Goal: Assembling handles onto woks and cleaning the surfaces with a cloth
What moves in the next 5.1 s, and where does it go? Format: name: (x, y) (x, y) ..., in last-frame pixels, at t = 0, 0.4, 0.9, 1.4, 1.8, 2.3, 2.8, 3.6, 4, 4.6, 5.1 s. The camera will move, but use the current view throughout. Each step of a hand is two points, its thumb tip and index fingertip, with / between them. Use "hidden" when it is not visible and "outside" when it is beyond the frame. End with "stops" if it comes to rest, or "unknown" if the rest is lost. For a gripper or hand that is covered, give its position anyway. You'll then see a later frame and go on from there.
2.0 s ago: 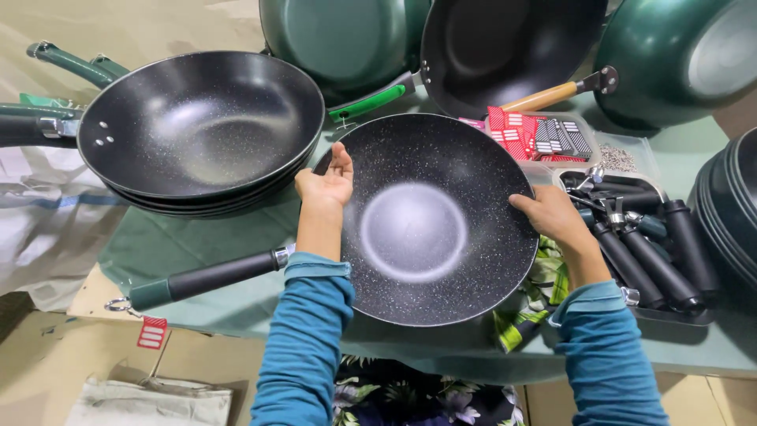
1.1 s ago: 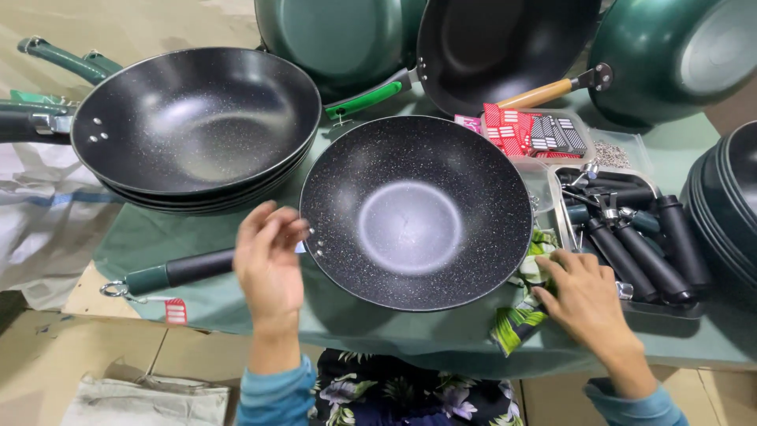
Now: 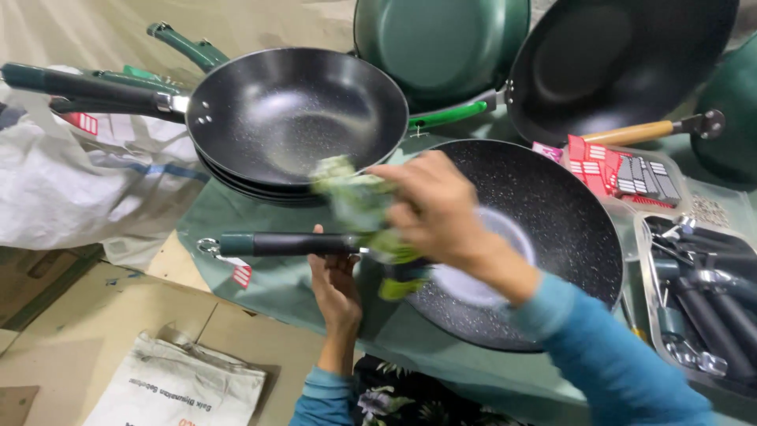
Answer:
speckled black wok with black and green handle: (503, 245) (498, 236) (494, 245) (494, 247) (500, 246) (494, 245) (484, 243) (492, 248) stops
green patterned cloth: (367, 215) (274, 224) (319, 238) (439, 196) (410, 235) (485, 219) (526, 250) (505, 224) (425, 262) (425, 200) (426, 206)
left hand: (305, 255)/(328, 238) (309, 263)/(315, 238) (308, 268)/(318, 240) (301, 261)/(309, 229) (304, 257)/(315, 225) (302, 253)/(312, 222) (301, 255)/(311, 225) (365, 246)/(359, 223) stops
right hand: (396, 198)/(367, 171) (306, 249)/(258, 241) (339, 252)/(298, 240) (456, 186)/(436, 164) (443, 262)/(395, 227) (502, 250)/(464, 217) (535, 267)/(500, 253) (516, 264)/(480, 222) (465, 284)/(408, 257) (449, 227)/(408, 200) (447, 237)/(409, 203)

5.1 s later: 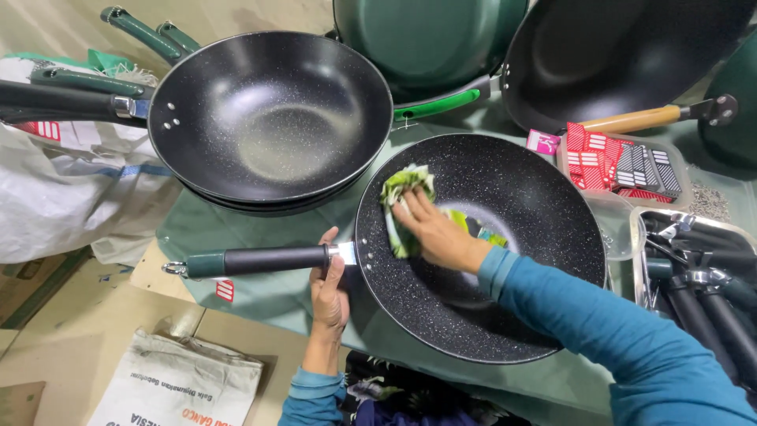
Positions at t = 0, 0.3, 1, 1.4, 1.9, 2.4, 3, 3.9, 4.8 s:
green patterned cloth: (408, 206) (402, 217) (396, 202) (447, 165) (505, 174) (417, 215) (420, 254) (506, 240) (446, 238)
right hand: (431, 239)/(388, 205) (428, 235)/(383, 212) (414, 224)/(378, 199) (444, 191)/(420, 165) (479, 189)/(482, 183) (446, 234)/(405, 224) (444, 260)/(412, 265) (494, 235)/(498, 239) (481, 261)/(427, 249)

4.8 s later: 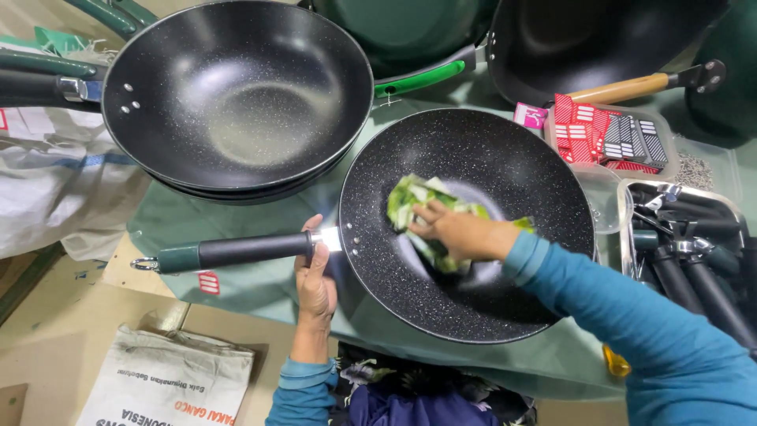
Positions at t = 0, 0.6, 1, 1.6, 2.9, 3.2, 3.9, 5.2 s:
green patterned cloth: (431, 219) (447, 199) (462, 250) (432, 254) (426, 250) (476, 190) (516, 220) (374, 204)
right hand: (466, 241)/(412, 231) (469, 230)/(424, 206) (483, 269)/(444, 251) (472, 278)/(414, 264) (465, 289)/(407, 260) (486, 226)/(448, 192) (499, 249)/(507, 234) (394, 250)/(355, 204)

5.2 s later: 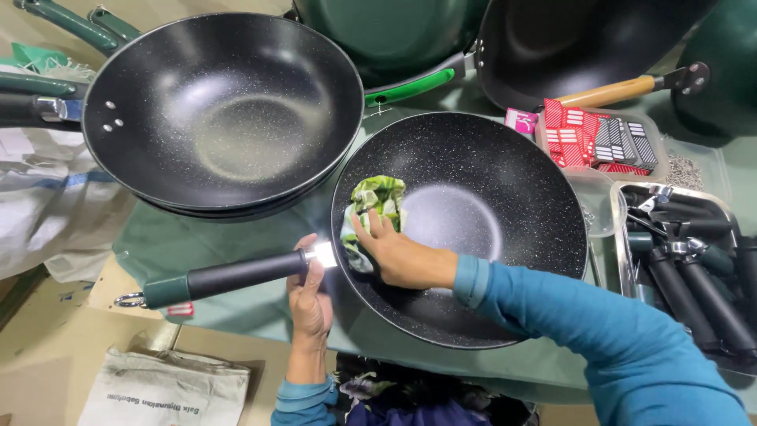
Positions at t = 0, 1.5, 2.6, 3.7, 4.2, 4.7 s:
green patterned cloth: (373, 217) (397, 272) (615, 321) (579, 318) (584, 341) (584, 341)
yellow-handled screwdriver: hidden hidden hidden (662, 327) (692, 405) (724, 367)
left hand: (318, 263)/(312, 238) (318, 258)/(311, 233) (348, 284)/(339, 247) (571, 371)/(585, 359) (541, 363)/(567, 361) (415, 348)/(429, 330)
right hand: (394, 263)/(353, 218) (451, 296)/(386, 284) (659, 372)/(641, 330) (610, 351)/(622, 331) outside outside/(730, 345)

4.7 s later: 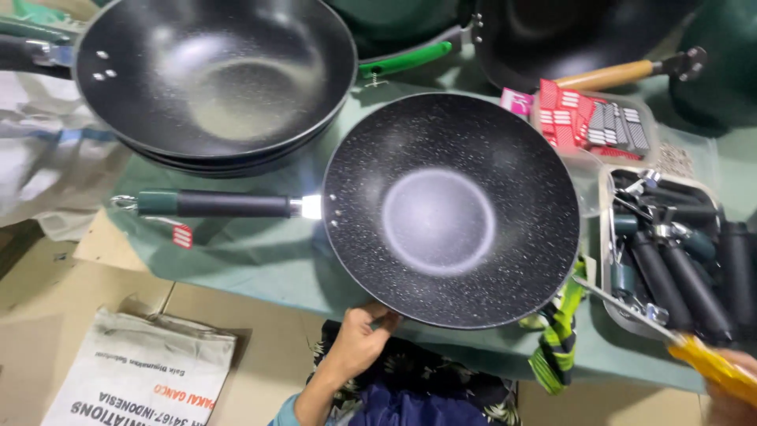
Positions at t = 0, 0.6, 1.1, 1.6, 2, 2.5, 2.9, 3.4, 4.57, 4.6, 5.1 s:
speckled black wok with black and green handle: (448, 212) (448, 212) (448, 212) (448, 212) (448, 212) (423, 224) (444, 213) (236, 34) (201, 45) (202, 47) (206, 54)
green patterned cloth: (558, 329) (558, 329) (561, 320) (554, 340) (527, 247) stops
yellow-handled screwdriver: (692, 351) (682, 303) (620, 342) (587, 304) (575, 299) hidden hidden hidden (561, 278) stops
left hand: (393, 322)/(408, 306) (396, 350)/(411, 362) (542, 344)/(569, 339) (514, 357)/(533, 360) (335, 297)/(345, 303) (283, 255)/(280, 214) (237, 301)/(241, 261) outside/(40, 110) (58, 79)/(53, 88) (58, 79)/(53, 88) (64, 86)/(56, 91)
right hand: (728, 355)/(701, 333) (725, 360)/(748, 347) (624, 389)/(640, 385) (574, 347)/(581, 328) (574, 320)/(592, 290) (519, 293)/(521, 250) (568, 289)/(575, 240) (388, 111)/(371, 64) (310, 78)/(309, 62) stops

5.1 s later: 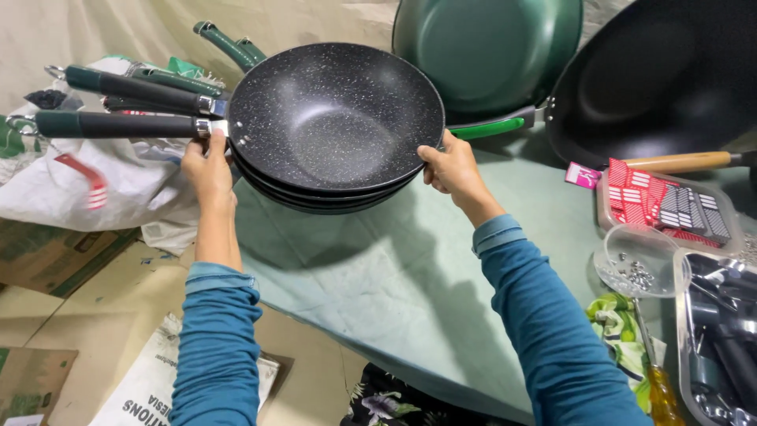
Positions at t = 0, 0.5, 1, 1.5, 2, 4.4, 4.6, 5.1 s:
speckled black wok with black and green handle: (336, 118) (342, 117) (359, 116) (357, 118) (361, 125) (383, 132) stops
left hand: (219, 130)/(209, 133) (275, 163)/(242, 154) (386, 200)/(328, 182) (386, 192)/(324, 183) (430, 217)/(380, 193) (709, 336)/(671, 273) (635, 360)/(611, 303) (602, 373)/(614, 355)
right hand: (423, 148)/(423, 139) (440, 181)/(441, 157) (457, 251)/(448, 229) (470, 271)/(458, 253) (492, 270)/(480, 254) outside outside outside

